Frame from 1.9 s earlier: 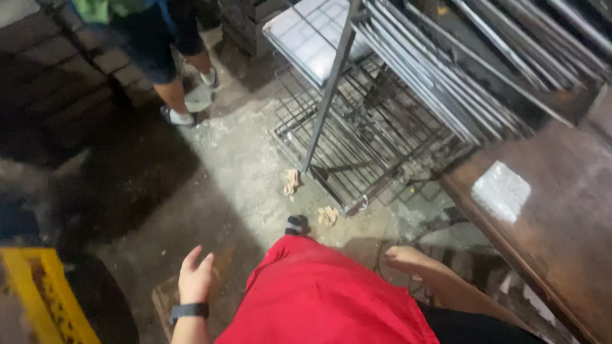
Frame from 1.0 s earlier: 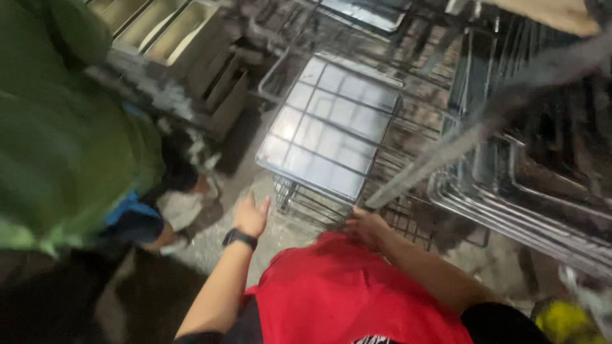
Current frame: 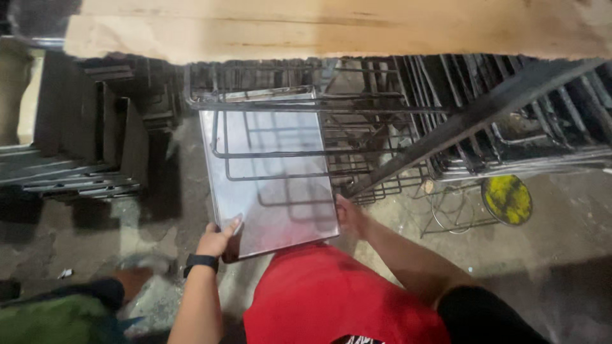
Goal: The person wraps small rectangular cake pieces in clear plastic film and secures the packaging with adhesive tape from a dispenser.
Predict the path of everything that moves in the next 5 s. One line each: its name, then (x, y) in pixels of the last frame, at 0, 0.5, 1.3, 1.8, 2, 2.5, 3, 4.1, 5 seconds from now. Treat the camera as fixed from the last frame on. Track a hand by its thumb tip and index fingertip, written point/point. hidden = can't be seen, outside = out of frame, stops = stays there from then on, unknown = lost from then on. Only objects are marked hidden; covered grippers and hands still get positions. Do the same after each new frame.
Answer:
silver metal cover tray: (271, 177) (262, 167) (416, 213) (527, 216) (535, 200) (499, 140) (462, 124) (461, 115) (461, 115)
baking tray of dark chocolate cake: (272, 180) (264, 168) (414, 216) (512, 222) (522, 205) (496, 144) (461, 128) hidden hidden
left hand: (238, 221)/(216, 226) (230, 207)/(221, 216) (368, 215)/(349, 209) (457, 209)/(435, 208) (460, 192)/(437, 193) (416, 150)/(405, 171) (394, 126)/(389, 147) (419, 231)/(414, 203) (423, 233)/(422, 207)
right hand: (338, 197)/(322, 208) (319, 195)/(334, 195) (446, 267)/(445, 278) (545, 302)/(541, 312) (575, 282)/(567, 289) (566, 209)/(556, 213) (530, 170)/(520, 175) (550, 238)/(586, 229) (551, 240)/(594, 233)

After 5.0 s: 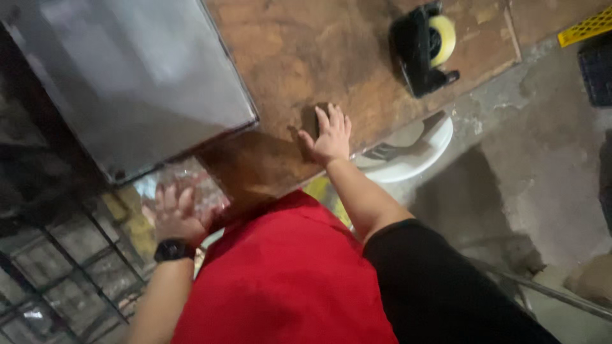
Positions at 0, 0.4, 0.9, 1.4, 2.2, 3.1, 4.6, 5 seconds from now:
silver metal cover tray: (129, 72) (129, 72) (129, 72) (129, 72) (166, 126) (96, 99) outside outside
left hand: (215, 209)/(192, 188) (212, 208)/(190, 187) (193, 225)/(165, 202) (145, 213)/(110, 214) (100, 191)/(71, 187) (0, 152)/(7, 156) (208, 313)/(181, 329) (224, 242)/(200, 243)
right hand: (301, 133)/(318, 106) (299, 134)/(318, 108) (304, 150)/(317, 118) (419, 106)/(459, 92) (413, 81)/(421, 62) (192, 69)/(197, 46) (292, 113)/(278, 90) (331, 106)/(320, 90)

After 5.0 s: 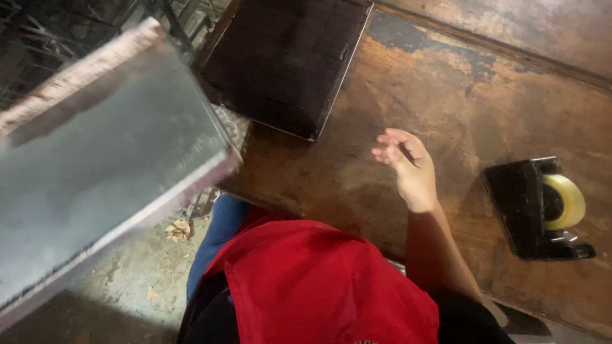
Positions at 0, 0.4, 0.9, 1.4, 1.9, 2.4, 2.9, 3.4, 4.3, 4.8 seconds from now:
silver metal cover tray: (96, 167) (57, 168) (18, 113) (17, 120) stops
clear printed plastic film sheet: hidden hidden hidden (222, 135) (212, 126) (329, 167) (333, 174) (331, 179) (337, 190) (330, 206)
left hand: (226, 180)/(213, 160) (194, 181)/(176, 160) outside (220, 161)/(210, 145) (193, 122)/(194, 120) (330, 207)/(327, 181) (311, 185)/(313, 170) (309, 189)/(309, 173) (349, 175)/(344, 174) (343, 195)/(335, 189)
right hand: (391, 149)/(390, 133) (385, 154)/(382, 140) (383, 157)/(381, 143) (372, 175)/(367, 163) (351, 179)/(345, 168) (345, 164)/(338, 152) (378, 164)/(366, 158) (376, 165)/(375, 164) (361, 177)/(358, 177) (346, 187)/(346, 185)

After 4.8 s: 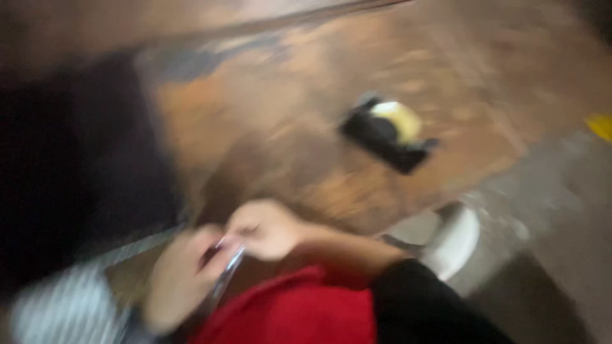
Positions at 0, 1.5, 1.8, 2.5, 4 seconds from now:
clear printed plastic film sheet: (228, 268) (160, 277) (149, 282) (165, 276) (225, 235)
left hand: (232, 249)/(225, 245) (133, 229)/(174, 239) (106, 230)/(169, 237) (137, 203)/(163, 207) (223, 271)/(222, 252)

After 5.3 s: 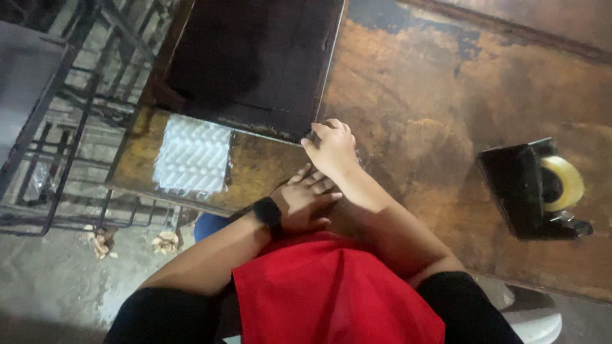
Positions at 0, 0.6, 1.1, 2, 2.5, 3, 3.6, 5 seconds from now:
clear printed plastic film sheet: hidden (334, 200) (337, 184) (349, 189) (345, 170) (346, 171) (353, 178) (355, 180)
small rectangular chocolate cake piece: (298, 129) (294, 131) (364, 169) (356, 151) (368, 151) (348, 181) (347, 183) (354, 184)
left hand: (328, 224)/(338, 195) (326, 217)/(334, 200) (321, 209)/(333, 195) (326, 202)/(331, 193) (328, 209)/(346, 192) (325, 222)/(333, 215) (330, 191)/(330, 184) (351, 177)/(349, 170)
right hand: (307, 143)/(316, 127) (300, 147)/(311, 130) (379, 180)/(366, 172) (374, 161)/(364, 154) (382, 165)/(379, 153) (352, 194)/(360, 177) (351, 210)/(362, 177) (360, 184)/(364, 183)

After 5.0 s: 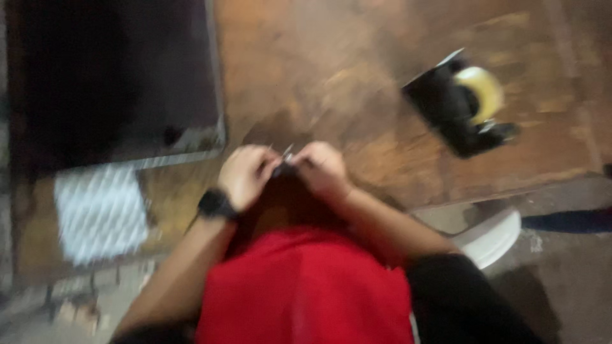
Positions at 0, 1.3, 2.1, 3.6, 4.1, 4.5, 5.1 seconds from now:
clear printed plastic film sheet: (285, 162) (268, 147) hidden (278, 185) (273, 162) (281, 149) (298, 185)
small rectangular chocolate cake piece: (285, 167) hidden hidden (278, 187) (273, 162) (280, 146) (298, 185)
left hand: (278, 162)/(273, 155) (264, 167)/(278, 150) (280, 186)/(287, 164) (262, 199)/(273, 181) (266, 180)/(253, 165) (293, 158)/(278, 129) (300, 208)/(299, 193)
right hand: (293, 163)/(296, 162) (299, 151)/(297, 144) (300, 173)/(298, 167) (294, 188)/(286, 183) (295, 174)/(294, 167) (292, 180)/(303, 173) (309, 206)/(312, 188)

